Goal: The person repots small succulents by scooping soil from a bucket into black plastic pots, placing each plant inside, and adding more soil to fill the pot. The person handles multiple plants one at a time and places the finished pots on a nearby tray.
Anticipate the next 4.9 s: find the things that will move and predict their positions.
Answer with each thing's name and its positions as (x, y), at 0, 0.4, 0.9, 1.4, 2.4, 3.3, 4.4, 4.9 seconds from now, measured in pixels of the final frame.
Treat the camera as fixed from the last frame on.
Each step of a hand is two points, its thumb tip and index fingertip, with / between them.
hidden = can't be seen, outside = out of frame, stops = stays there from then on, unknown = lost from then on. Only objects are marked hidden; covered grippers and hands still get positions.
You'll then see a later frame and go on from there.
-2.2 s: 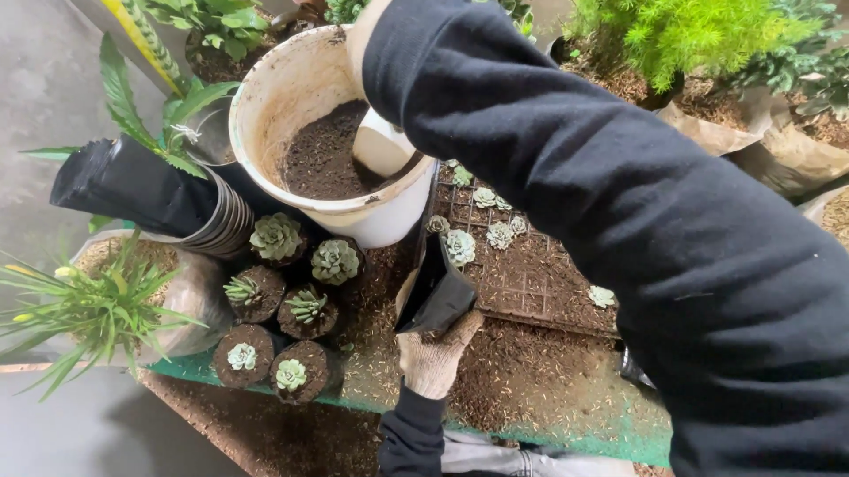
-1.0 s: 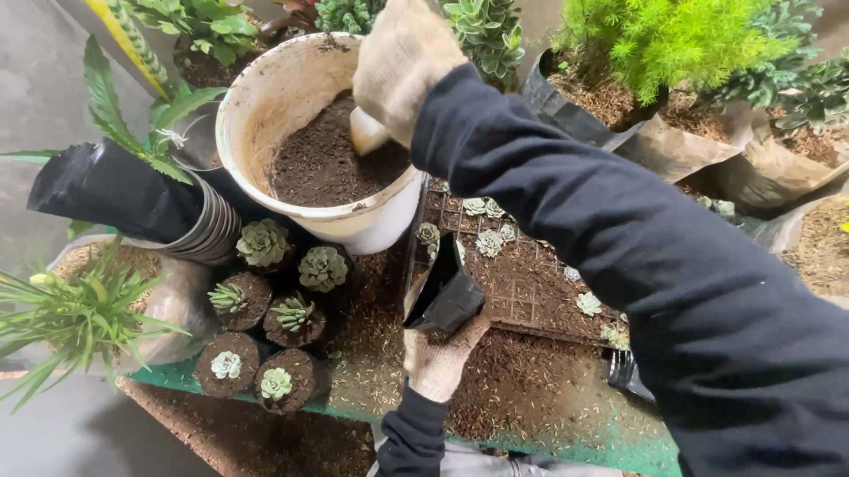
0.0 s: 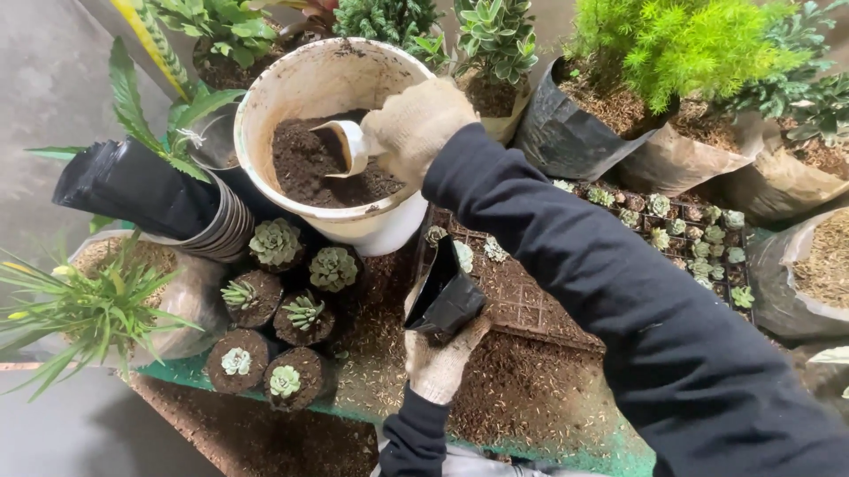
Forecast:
white plastic scoop: (345, 146) (341, 152) (389, 144) (398, 133) (414, 144) (623, 325) (596, 305) (574, 302)
black plastic bag pot: (444, 295) (441, 299) (450, 303) (454, 305) (451, 303) (494, 294) (520, 305) (520, 304)
left hand: (489, 327)/(437, 273) (481, 332)/(429, 281) (492, 334)/(434, 284) (496, 338)/(440, 289) (492, 341)/(438, 287) (513, 322)/(469, 273) (506, 294)/(505, 278) (530, 344)/(499, 290)
right hand: (377, 162)/(384, 138) (397, 168)/(396, 132) (444, 203)/(440, 173) (447, 201)/(448, 188) (462, 215)/(456, 179) (710, 381)/(687, 333) (662, 322)/(648, 298) (641, 315)/(629, 298)

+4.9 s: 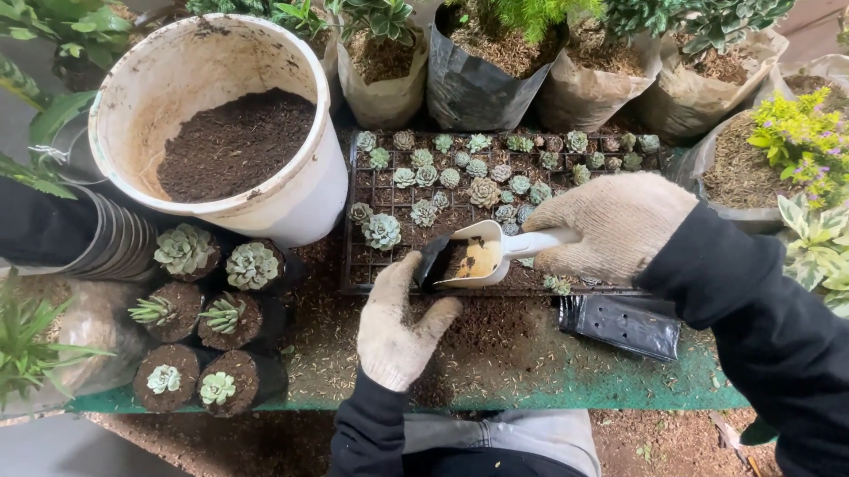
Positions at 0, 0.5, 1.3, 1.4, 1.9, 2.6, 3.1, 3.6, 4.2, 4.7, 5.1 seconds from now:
white plastic scoop: (482, 254) (489, 252) (464, 131) (405, 105) (198, 66) (200, 140) (235, 113) (292, 114) (421, 169) (464, 204) (508, 217)
black plastic bag pot: (435, 266) (453, 261) (457, 255) stops
left hand: (452, 304)/(415, 256) (428, 250)/(434, 243) (391, 234)/(385, 211) (346, 232)/(336, 206) (38, 134)/(14, 94) (118, 126)/(92, 83) (115, 123)/(96, 89) (149, 125)/(114, 104) (275, 163)/(221, 132) (408, 217)/(397, 219) (421, 276)/(410, 280)
right hand: (542, 255)/(534, 241) (528, 236)/(549, 240) (544, 141)/(540, 108) (486, 128)/(480, 87) (226, 71)/(267, 67) (254, 134)/(269, 123) (301, 142)/(307, 126) (358, 162)/(360, 141) (475, 214)/(473, 189) (527, 259)/(518, 228) (574, 271)/(560, 242)

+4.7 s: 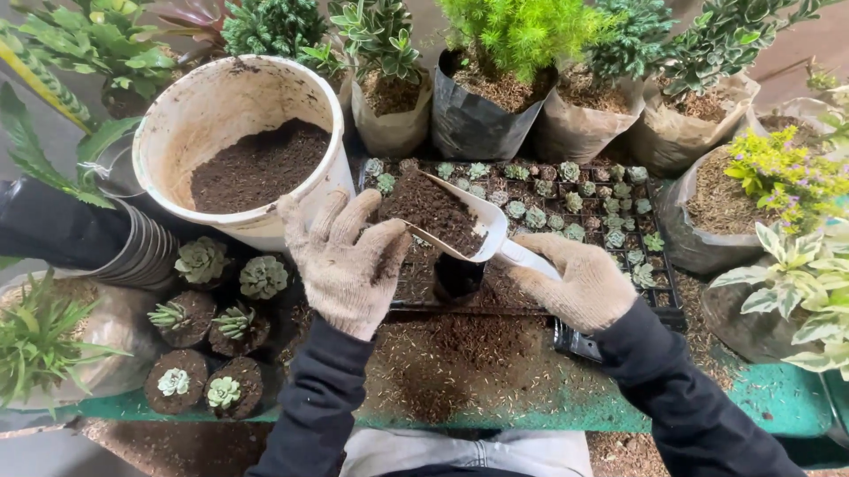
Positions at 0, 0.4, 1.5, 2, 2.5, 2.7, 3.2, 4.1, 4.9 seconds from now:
white plastic scoop: (460, 223) (501, 236) (496, 263) (500, 256) (487, 260) (472, 257) (489, 246) hidden (235, 165)
left hand: (408, 230)/(398, 231) (418, 283)/(408, 286) (442, 257)/(438, 256) (440, 256)/(439, 254) (438, 257)/(438, 254) (438, 256)/(438, 250) (420, 244)/(418, 234) (197, 139)/(185, 132) (188, 132)/(185, 128)
right hand: (518, 274)/(510, 246) (562, 286)/(550, 260) (552, 280)/(537, 262) (535, 245)/(547, 243) (500, 245)/(517, 253) (500, 251)/(516, 254) (542, 240)/(569, 247) (291, 115)/(301, 109) (264, 161)/(278, 150)

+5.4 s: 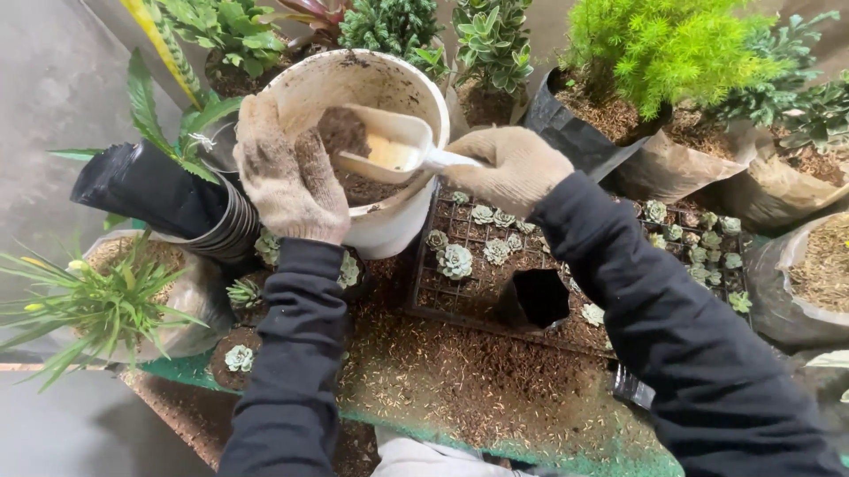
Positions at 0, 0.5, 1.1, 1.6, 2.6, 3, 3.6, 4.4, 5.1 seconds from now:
white plastic scoop: (391, 146) (424, 157) (538, 230) (625, 314) (625, 314) (602, 314) (487, 144) (345, 139) (360, 175)
left hand: (324, 133)/(275, 100) (326, 146)/(304, 116) (363, 183)/(332, 155) (540, 292)/(502, 247) (522, 294)/(520, 261) (522, 289)/(523, 261) (314, 208)/(298, 170) (307, 136)/(275, 110) (307, 148)/(289, 124)
right hand: (444, 172)/(440, 163) (475, 208)/(468, 183) (593, 282)/(585, 255) (710, 358)/(689, 327) (672, 317)/(679, 307) (636, 313)/(642, 315) (545, 182)/(544, 170) (378, 144)/(393, 146) (387, 187)/(413, 175)

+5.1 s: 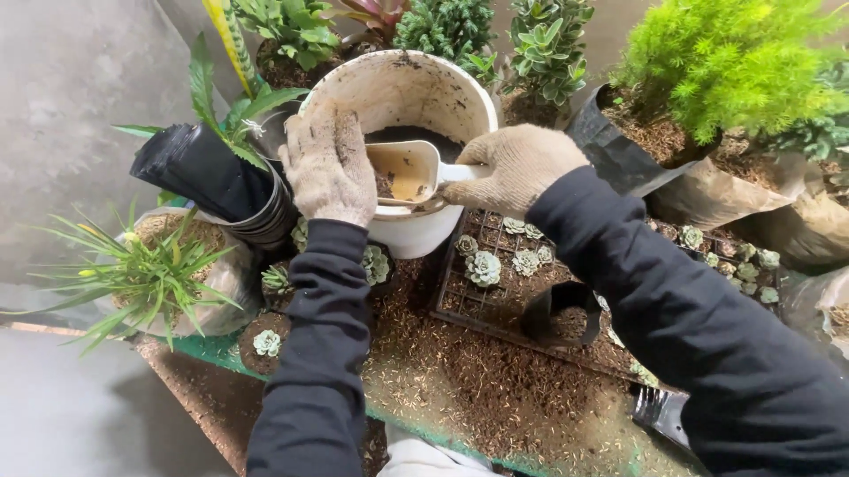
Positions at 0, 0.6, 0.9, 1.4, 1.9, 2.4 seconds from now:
white plastic scoop: (407, 172) (463, 161) (510, 196) (620, 285) (651, 334) (623, 320)
left hand: (351, 142)/(336, 117) (357, 133)/(329, 116) (362, 147)/(330, 126) (434, 248)/(386, 220) (571, 304)/(547, 276) (549, 302)/(554, 275)
right hand: (434, 187)/(458, 176) (504, 197)/(513, 191) (549, 237)/(552, 227) (673, 333)/(666, 310) (714, 370)/(713, 354) (671, 337)/(701, 341)

